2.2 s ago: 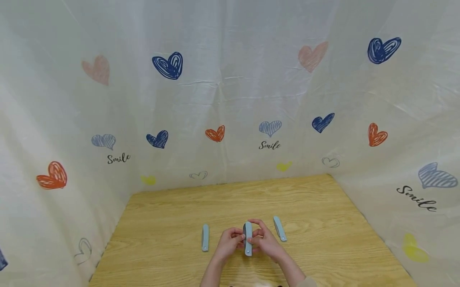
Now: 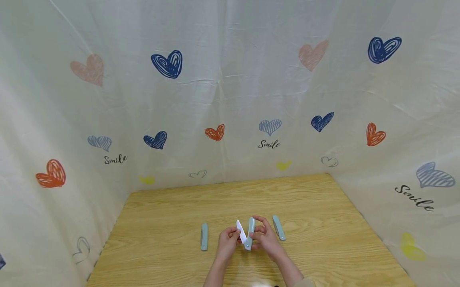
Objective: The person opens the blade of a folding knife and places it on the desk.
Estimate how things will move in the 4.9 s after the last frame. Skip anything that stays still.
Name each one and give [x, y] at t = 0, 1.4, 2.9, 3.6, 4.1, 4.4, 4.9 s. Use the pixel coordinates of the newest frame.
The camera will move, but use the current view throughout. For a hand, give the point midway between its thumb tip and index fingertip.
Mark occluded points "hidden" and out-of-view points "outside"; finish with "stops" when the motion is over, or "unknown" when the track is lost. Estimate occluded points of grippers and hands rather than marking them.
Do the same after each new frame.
light blue folding knife: [249, 238] [251, 238] [250, 233] [250, 229] [250, 226] stops
left hand: [238, 233] [234, 234] [228, 234] [228, 231] [229, 230] stops
right hand: [249, 228] [255, 228] [259, 229] [260, 225] [263, 224] stops

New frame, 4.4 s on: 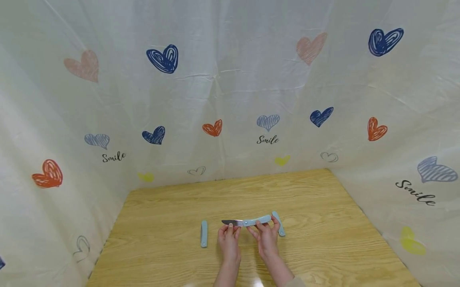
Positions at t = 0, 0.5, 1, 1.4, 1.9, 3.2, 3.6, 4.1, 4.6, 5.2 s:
light blue folding knife: [204, 234] [204, 234] [204, 234] [204, 234] [204, 234] [204, 234] [204, 234] [204, 234] [207, 235] [224, 235]
left hand: [228, 226] [230, 225] [228, 224] [222, 225] [222, 224] [214, 227] [190, 232] [193, 235] [198, 234] [219, 233]
right hand: [263, 221] [265, 220] [265, 219] [265, 219] [261, 219] [248, 225] [218, 236] [209, 234] [211, 234] [223, 229]

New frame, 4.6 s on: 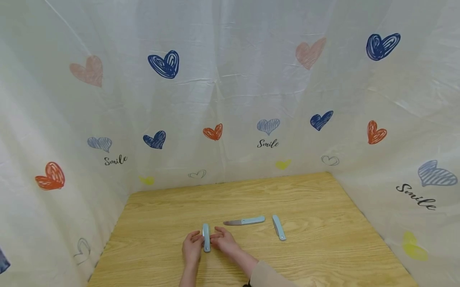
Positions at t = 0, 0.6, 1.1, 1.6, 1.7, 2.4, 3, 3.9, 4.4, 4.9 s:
light blue folding knife: [206, 238] [223, 237] [237, 237] [243, 241] [243, 241] [244, 239] [247, 238] stops
left hand: [198, 237] [218, 236] [231, 232] [238, 234] [239, 234] [239, 232] [237, 231] [236, 229] [233, 229] [231, 231]
right hand: [211, 237] [223, 232] [234, 229] [239, 231] [239, 232] [241, 230] [246, 228] [247, 227] stops

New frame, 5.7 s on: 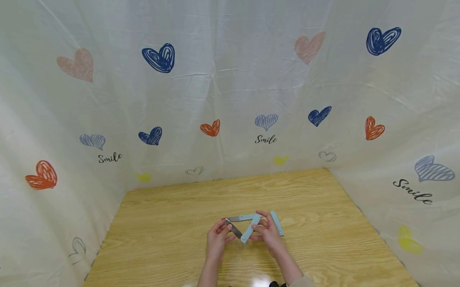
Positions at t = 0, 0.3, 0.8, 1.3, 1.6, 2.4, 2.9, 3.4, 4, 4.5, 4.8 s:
light blue folding knife: [249, 233] [247, 230] [248, 227] [247, 225] [246, 223] [243, 217] [245, 217] [244, 221] [245, 225] [245, 230] [244, 229]
left hand: [227, 225] [226, 225] [223, 225] [222, 226] [222, 226] [221, 226] [221, 226] [219, 229] [221, 235] [220, 239] [220, 239]
right hand: [253, 221] [253, 220] [254, 219] [257, 219] [257, 219] [259, 219] [259, 219] [262, 224] [261, 231] [261, 236] [261, 237]

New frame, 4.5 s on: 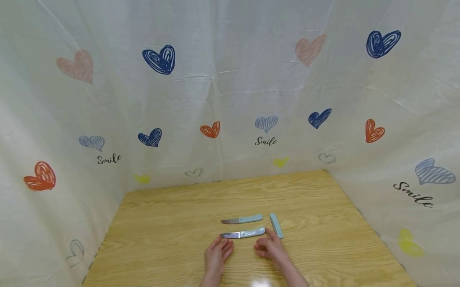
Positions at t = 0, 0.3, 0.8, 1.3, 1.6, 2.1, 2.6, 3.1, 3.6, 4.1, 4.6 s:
light blue folding knife: [277, 226] [277, 226] [277, 226] [277, 226] [277, 226] [277, 226] [273, 229] [268, 224] [257, 225] [252, 234] [251, 235]
left hand: [220, 241] [219, 242] [218, 240] [247, 232] [268, 229] [274, 230] [270, 229] [263, 227] [250, 219] [246, 225] [246, 226]
right hand: [261, 239] [261, 239] [266, 235] [281, 226] [284, 226] [282, 227] [278, 229] [270, 225] [258, 224] [250, 224] [248, 225]

